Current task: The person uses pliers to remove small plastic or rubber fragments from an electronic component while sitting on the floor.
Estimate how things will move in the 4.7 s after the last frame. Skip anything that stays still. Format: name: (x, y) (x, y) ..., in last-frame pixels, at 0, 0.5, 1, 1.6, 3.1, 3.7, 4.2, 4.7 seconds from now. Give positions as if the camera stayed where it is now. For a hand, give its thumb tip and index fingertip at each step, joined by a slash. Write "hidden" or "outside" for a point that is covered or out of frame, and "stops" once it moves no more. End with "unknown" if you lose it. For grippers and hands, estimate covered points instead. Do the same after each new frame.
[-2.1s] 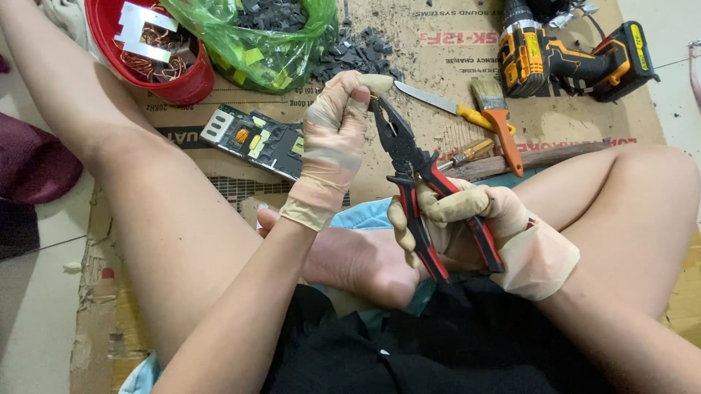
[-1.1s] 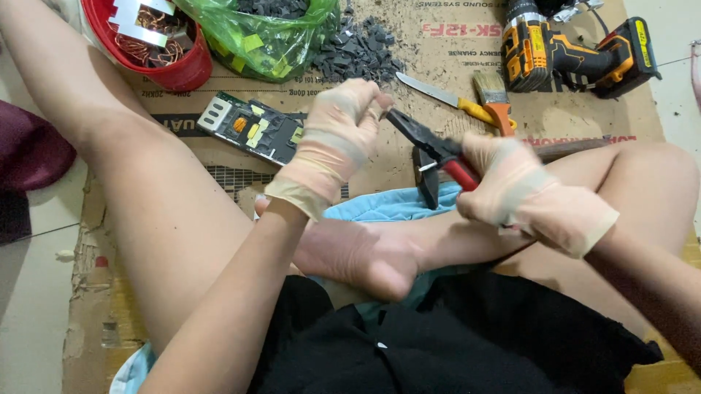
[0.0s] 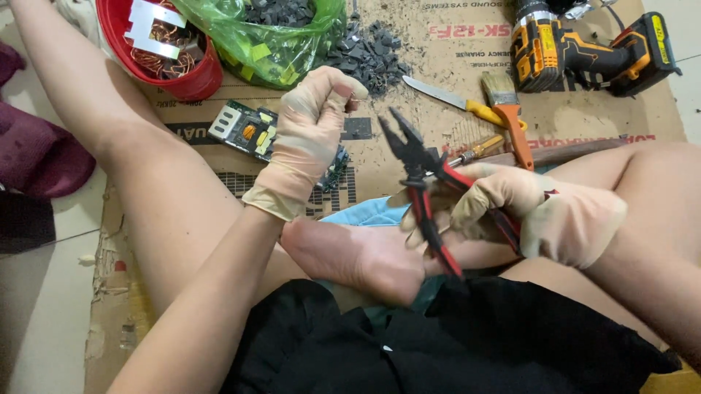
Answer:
red and black pliers: (425, 173) (417, 172) (415, 172) (441, 136) (406, 180) (407, 184) (399, 172) (397, 171)
small copper wire coil component: (360, 101) (362, 107) (362, 102) (375, 128) (360, 105) (356, 114) (345, 106) (352, 107)
left hand: (346, 81)/(366, 98) (365, 93)/(373, 112) (366, 99)/(375, 103) (369, 107)/(352, 137) (359, 86)/(374, 108) (352, 87)/(369, 109) (342, 86)/(355, 108) (357, 95)/(367, 116)
right hand: (475, 223)/(414, 207) (469, 226)/(400, 215) (461, 221)/(413, 219) (463, 147)/(471, 140) (441, 242)/(401, 238) (446, 241)/(434, 235) (425, 230)/(407, 205) (436, 225)/(409, 200)

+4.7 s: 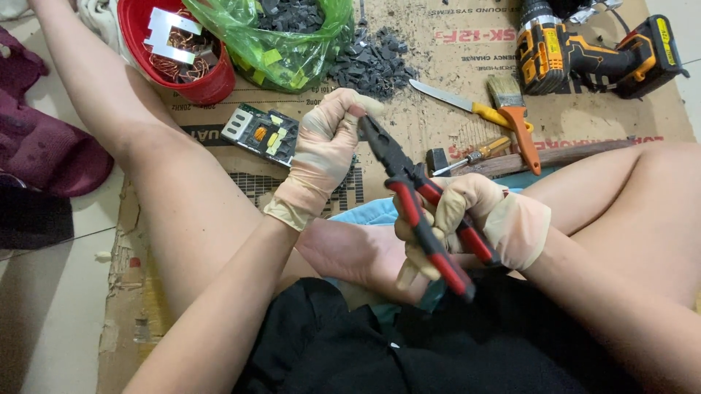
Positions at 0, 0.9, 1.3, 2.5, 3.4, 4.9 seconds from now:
red and black pliers: (406, 175) (431, 180) (439, 119) (462, 129) (425, 176) (446, 117)
small copper wire coil component: (361, 114) hidden hidden (365, 122) (381, 114) (314, 123)
left hand: (366, 102)/(376, 122) (380, 122)/(389, 139) (379, 131)/(378, 146) (352, 117)/(368, 122) (376, 119)/(393, 105) (305, 109)/(316, 125)
right hand: (445, 228)/(418, 204) (433, 227)/(436, 211) (458, 109)/(463, 98) (477, 143)/(473, 137) (447, 232)/(422, 236) (474, 126)/(468, 103)

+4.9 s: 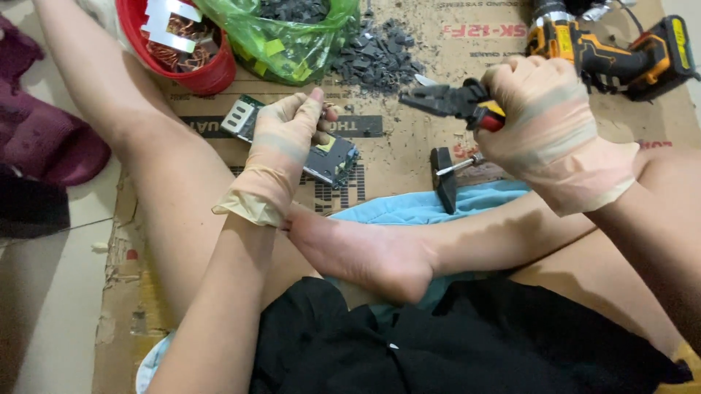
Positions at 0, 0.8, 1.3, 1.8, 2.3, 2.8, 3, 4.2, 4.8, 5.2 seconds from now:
red and black pliers: (466, 104) (217, 45) (358, 90) (513, 128) stops
small copper wire coil component: (328, 109) hidden hidden (381, 107) (411, 112) (399, 117) (414, 104) (418, 120) hidden hidden
left hand: (318, 95)/(329, 111) (266, 113)/(284, 117) (275, 102)/(280, 104) (373, 111)/(377, 96) (401, 115)/(410, 104) (390, 119)/(393, 109) (407, 114)/(402, 94) (404, 107)/(415, 135) (415, 114)/(411, 138) (413, 120)/(425, 140)
right hand: (493, 114)/(488, 90) (288, 50)/(296, 61) (389, 110)/(389, 110) (413, 82)/(408, 112) (418, 101)/(412, 120) (415, 111)/(411, 115) (432, 94)/(428, 109) (429, 122)/(433, 111) (418, 130)/(424, 131) (438, 133)/(440, 125)

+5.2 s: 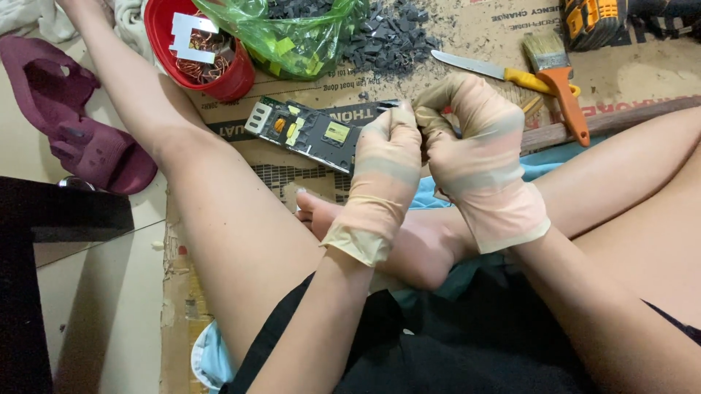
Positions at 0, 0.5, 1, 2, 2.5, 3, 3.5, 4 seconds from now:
red and black pliers: (388, 105) (388, 105) (388, 105) (388, 105) (388, 105) (388, 105) (419, 117) (424, 133)
small copper wire coil component: hidden hidden hidden (399, 122) (405, 149) (421, 147) (386, 142) (358, 138)
small red-handled tool: hidden hidden hidden hidden (394, 208) (414, 212) (386, 194) (377, 199)
left hand: (404, 108)/(425, 126) (417, 114)/(428, 116) (374, 137)/(392, 137) (397, 119)/(402, 134) (395, 149)/(404, 153) (410, 153)/(421, 157) (379, 128)/(384, 135) (347, 130)/(348, 142)
right hand: (427, 119)/(424, 111) (445, 103)/(451, 99) (493, 55)/(488, 51) (409, 122)/(405, 106) (408, 144)/(413, 140) (424, 147)/(427, 149) (431, 147)/(442, 108) (452, 150)/(438, 140)

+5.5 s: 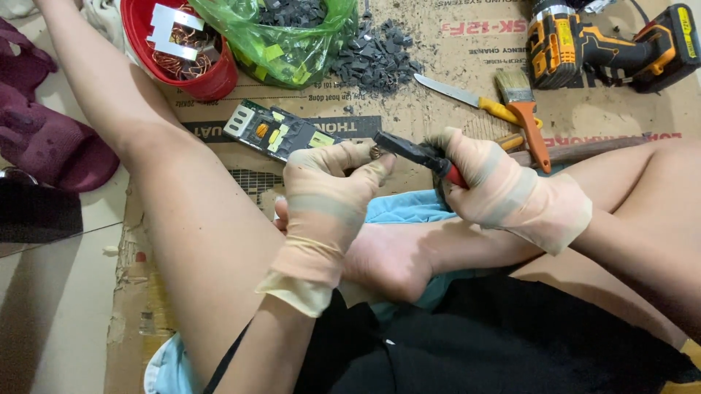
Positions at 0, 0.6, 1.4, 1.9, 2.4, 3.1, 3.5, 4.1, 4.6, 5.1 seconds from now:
red and black pliers: (434, 162) (407, 180) (453, 154) (445, 147) (438, 152) (421, 126) (417, 142) (426, 135) (417, 132) (425, 147)
small copper wire coil component: (376, 152) (352, 129) (394, 154) (391, 154) (377, 146) (364, 107) (357, 135) (364, 135) (360, 113) (366, 117)
small red-handled tool: hidden (280, 113) (376, 225) (412, 231) hidden hidden (364, 204) hidden hidden hidden
left hand: (387, 162)/(382, 153) (346, 103)/(337, 123) (401, 122)/(394, 163) (383, 125)/(408, 157) (421, 164)/(393, 158) (358, 98)/(370, 135) (341, 99)/(366, 144) (368, 112)/(362, 134) (344, 97)/(357, 123) (356, 107)/(360, 129)
right hand: (455, 179)/(428, 152) (428, 214)/(404, 200) (467, 152)/(445, 137) (465, 161)/(442, 122) (453, 168)/(437, 147) (436, 146)/(427, 132) (433, 157)/(417, 139) (445, 150)/(424, 125) (429, 157)/(417, 131) (436, 163)/(417, 135)

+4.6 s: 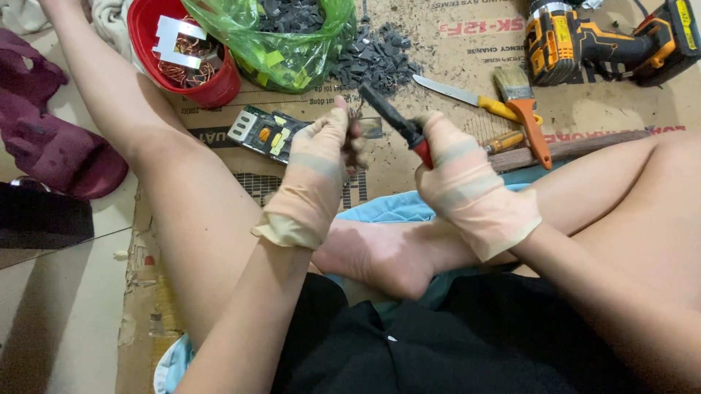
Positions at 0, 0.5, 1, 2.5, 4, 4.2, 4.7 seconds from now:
red and black pliers: (411, 134) (420, 148) (418, 161) (425, 163) (430, 164) (431, 167) (443, 148)
small copper wire coil component: (355, 116) (360, 120) (365, 125) hidden (370, 138) (372, 140) (393, 123)
left hand: (339, 101)/(352, 126) (350, 110)/(354, 132) (355, 120)/(356, 135) (370, 122)/(359, 126) (388, 139)/(378, 146) (387, 142)/(378, 145) (387, 115)/(406, 131)
right hand: (424, 158)/(412, 133) (431, 164)/(412, 137) (434, 179)/(415, 154) (439, 186)/(429, 178) (453, 179)/(422, 158) (451, 181)/(424, 164) (455, 170)/(430, 155)

